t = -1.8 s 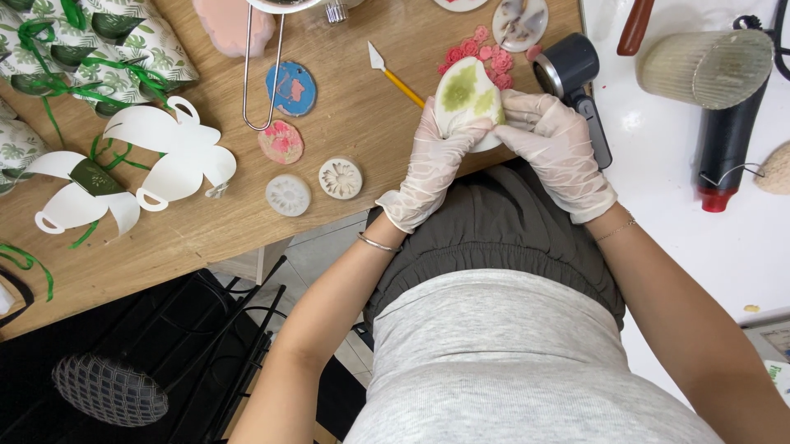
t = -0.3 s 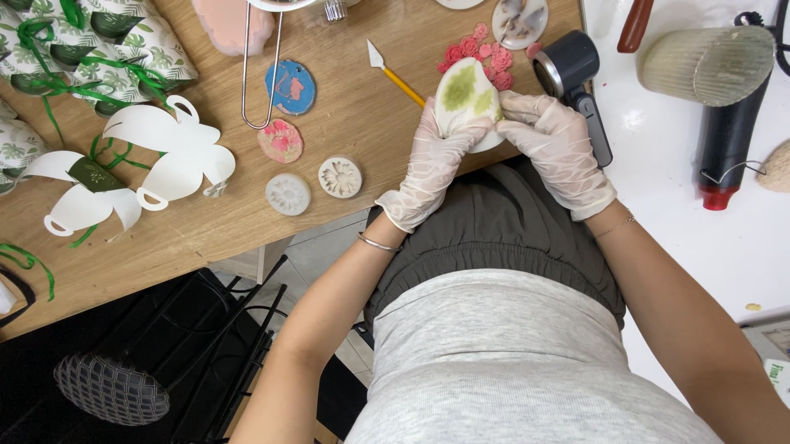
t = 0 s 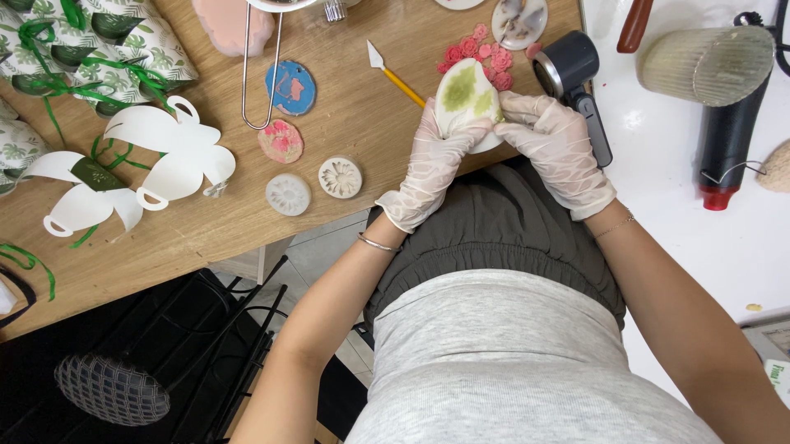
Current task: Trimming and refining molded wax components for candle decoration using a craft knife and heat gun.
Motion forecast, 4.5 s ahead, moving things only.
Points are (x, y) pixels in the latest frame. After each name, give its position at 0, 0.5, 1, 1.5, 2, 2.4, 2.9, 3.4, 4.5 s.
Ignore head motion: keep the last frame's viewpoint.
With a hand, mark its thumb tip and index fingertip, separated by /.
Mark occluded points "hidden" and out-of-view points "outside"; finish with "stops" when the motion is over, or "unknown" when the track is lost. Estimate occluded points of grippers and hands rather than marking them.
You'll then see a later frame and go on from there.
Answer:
white silicone leaf mold: (468, 104) (468, 105) (467, 107) (462, 108) (455, 110) (444, 105) (423, 97) (408, 95) (291, 131)
small green wax leaf fragment: hidden (499, 118) (498, 121) (493, 123) (491, 127) (477, 115) (461, 104) (443, 98) (319, 112)
green wax leaf: (484, 102) (483, 104) (482, 105) (477, 107) (469, 110) (460, 102) (440, 93) (419, 90) (299, 122)
left hand: (485, 126)/(469, 92) (484, 125)/(468, 90) (484, 128)/(467, 98) (477, 129)/(460, 96) (471, 130)/(454, 100) (462, 124)/(446, 95) (446, 111)/(426, 85) (427, 110)/(404, 85) (333, 156)/(290, 101)
right hand: (499, 130)/(499, 100) (502, 132)/(502, 97) (501, 134)/(500, 100) (494, 137)/(492, 105) (501, 123)/(490, 108) (477, 129)/(476, 98) (458, 117)/(456, 87) (463, 87)/(452, 79) (329, 125)/(313, 83)

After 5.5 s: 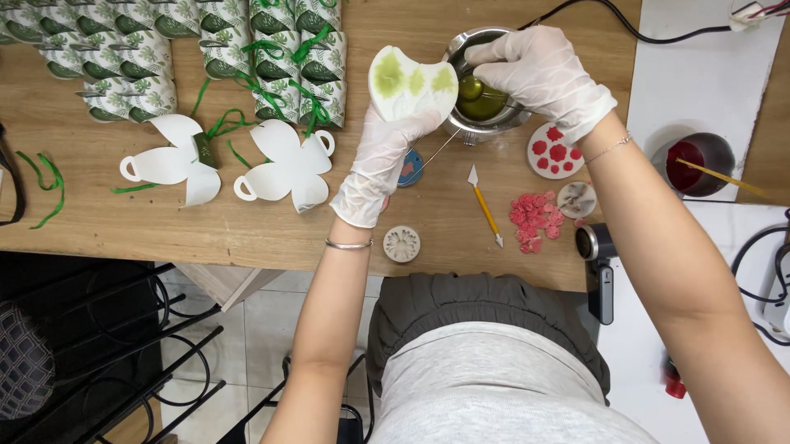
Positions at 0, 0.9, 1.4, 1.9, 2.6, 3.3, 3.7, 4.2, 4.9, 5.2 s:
white silicone leaf mold: (413, 86) (434, 87) (434, 89) (433, 93) (401, 104) (430, 126) (441, 116) (453, 105) (456, 97) (460, 95)
yellow-handled craft knife: (485, 208) (485, 208) (485, 208) (485, 208) (485, 208) (492, 182) (524, 158) (504, 137) (503, 108) (506, 104)
small green wax leaf fragment: (442, 81) (469, 87) (474, 71) (477, 53) hidden hidden hidden hidden hidden hidden
green wax leaf: (416, 81) (447, 85) (441, 85) (437, 88) (402, 99) (432, 121) (442, 110) (455, 102) (459, 93) (463, 92)
left hand: (435, 118)/(420, 77) (459, 110)/(448, 79) (456, 112)/(429, 75) (451, 115)/(413, 68) (419, 127)/(407, 97) (445, 159)/(433, 122) (458, 147)/(446, 109) (476, 132)/(459, 92) (480, 122)/(465, 84) (482, 126)/(468, 83)
right hand: (483, 70)/(474, 51) (470, 93)/(469, 69) (473, 81)/(473, 53) (479, 55)/(478, 43) (516, 51)/(500, 40) (481, 190)/(496, 187) (519, 169)/(515, 144) (512, 152)/(501, 119) (513, 130)/(506, 88) (512, 121)/(506, 78)

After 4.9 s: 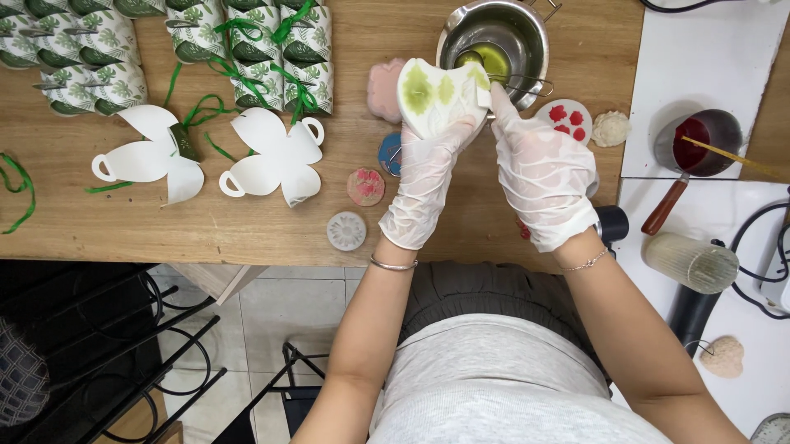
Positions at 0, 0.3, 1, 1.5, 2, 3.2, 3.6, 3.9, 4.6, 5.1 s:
white silicone leaf mold: (443, 95) (447, 94) (452, 90) (440, 87) (439, 84) (440, 83) (447, 84) (446, 87) (427, 102) (460, 114)
yellow-handled craft knife: (492, 109) (497, 104) (501, 99) (497, 95) (513, 97) (491, 122) (496, 114) (527, 77) (551, 124) (512, 147)
green wax leaf: (446, 91) (450, 90) (456, 87) (442, 81) (441, 77) (441, 79) (449, 80) (447, 83) (428, 99) (464, 108)
left hand: (469, 122)/(452, 81) (471, 126)/(455, 81) (476, 121)/(461, 79) (465, 114)/(449, 75) (463, 113)/(448, 73) (462, 117)/(450, 78) (466, 118)/(453, 77) (466, 121)/(451, 79) (448, 136)/(430, 90) (466, 144)/(466, 111)
right hand: (503, 130)/(495, 86) (502, 121)/(496, 77) (501, 115)/(498, 81) (499, 105)/(493, 77) (512, 108)/(501, 87) (492, 134)/(485, 110) (495, 124)/(492, 111) (523, 85)/(526, 79) (550, 130)/(553, 159) (513, 154)/(506, 129)

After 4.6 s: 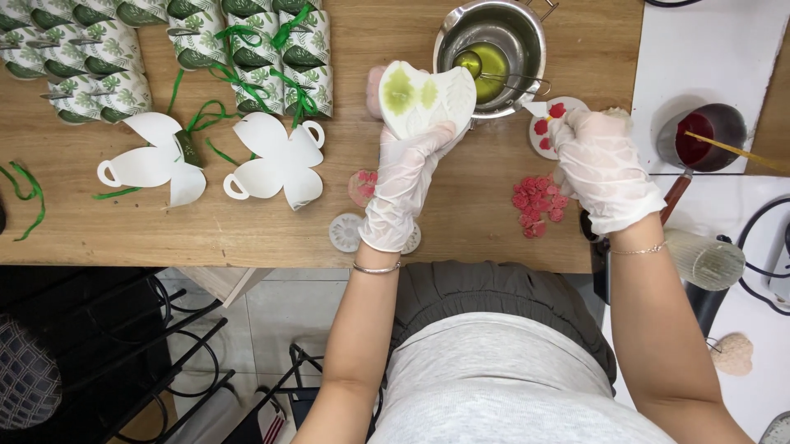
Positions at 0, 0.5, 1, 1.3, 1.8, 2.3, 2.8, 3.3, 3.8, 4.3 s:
white silicone leaf mold: (427, 97) (460, 109) (488, 128) (496, 134) (503, 138) (509, 143) stops
yellow-handled craft knife: (551, 116) (511, 136) (549, 154) (555, 155) (559, 157) (562, 156) (562, 160) stops
green wax leaf: (428, 94) (464, 102) (502, 126) (511, 131) (518, 139) (525, 143) (526, 148) (528, 149) (523, 146) (524, 144)
left hand: (448, 131)/(430, 85) (466, 138)/(466, 105) (493, 156)/(496, 128) (504, 165)/(500, 134) (507, 169)/(507, 142) (515, 175)/(515, 148) (518, 178)/(517, 156) (518, 180)/(520, 154) (519, 175)/(521, 151) (521, 173)/(522, 152)
right hand: (551, 123)/(555, 153) (513, 146)/(506, 121) (503, 152)/(520, 110) (511, 154)/(528, 112) (512, 162)/(535, 119) (515, 163)/(531, 125) (521, 165)/(525, 131) (527, 164)/(532, 131) (524, 162)/(534, 135) (526, 155)/(534, 135)

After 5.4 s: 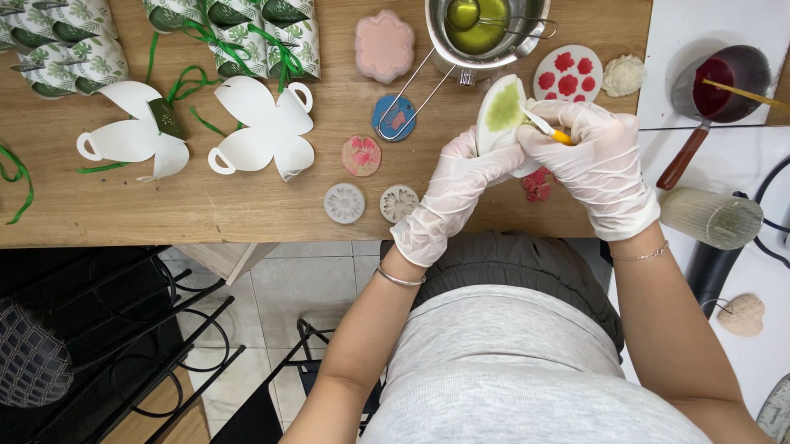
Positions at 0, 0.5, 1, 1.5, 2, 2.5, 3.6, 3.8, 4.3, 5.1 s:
white silicone leaf mold: (506, 120) (506, 121) (505, 121) (507, 123) (506, 124) (503, 116) (516, 107) stops
yellow-handled craft knife: (560, 137) (556, 140) (557, 139) (556, 140) (555, 141) (567, 136) (550, 149) (550, 149) (551, 150) (596, 152)
left hand: (516, 153)/(517, 128) (516, 153)/(516, 131) (517, 153)/(517, 132) (519, 155)/(519, 134) (519, 158)/(521, 132) (515, 150)/(516, 122) (515, 140)/(519, 113) stops
right hand: (524, 131)/(533, 107) (522, 129)/(527, 114) (524, 127)/(527, 116) (522, 128)/(529, 114) (521, 131)/(528, 115) (529, 124)/(542, 97) (527, 148)/(539, 116) (528, 146)/(539, 116) (529, 147)/(541, 118) (548, 140)/(559, 108)

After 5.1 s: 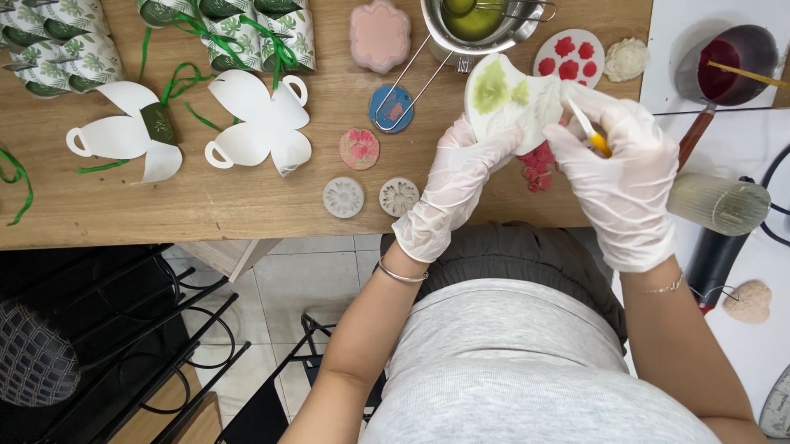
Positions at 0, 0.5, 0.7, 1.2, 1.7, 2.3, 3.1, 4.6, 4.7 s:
white silicone leaf mold: (513, 101) (506, 108) (508, 109) (511, 110) (511, 111) (514, 116) (516, 126) (515, 156) (504, 158)
yellow-handled craft knife: (597, 141) (567, 114) (574, 112) (574, 113) (574, 113) (576, 112) (574, 114) (575, 107) (589, 117)
green wax leaf: (520, 92) (523, 100) (526, 102) (529, 104) (528, 106) (531, 110) (537, 115) (542, 122) (547, 121)
left hand: (514, 134)/(516, 105) (518, 145)/(518, 113) (520, 147)/(521, 114) (522, 148)/(524, 115) (523, 149)/(523, 118) (523, 153)/(524, 122) (523, 155)/(525, 130) (508, 177)/(515, 155) (498, 181)/(509, 153)
right hand: (548, 130)/(558, 96) (529, 115)/(535, 101) (531, 115)/(537, 98) (534, 116)/(537, 100) (534, 117)/(542, 103) (536, 120)/(542, 108) (535, 129)/(540, 103) (553, 117)/(552, 124) (563, 109)/(553, 120)

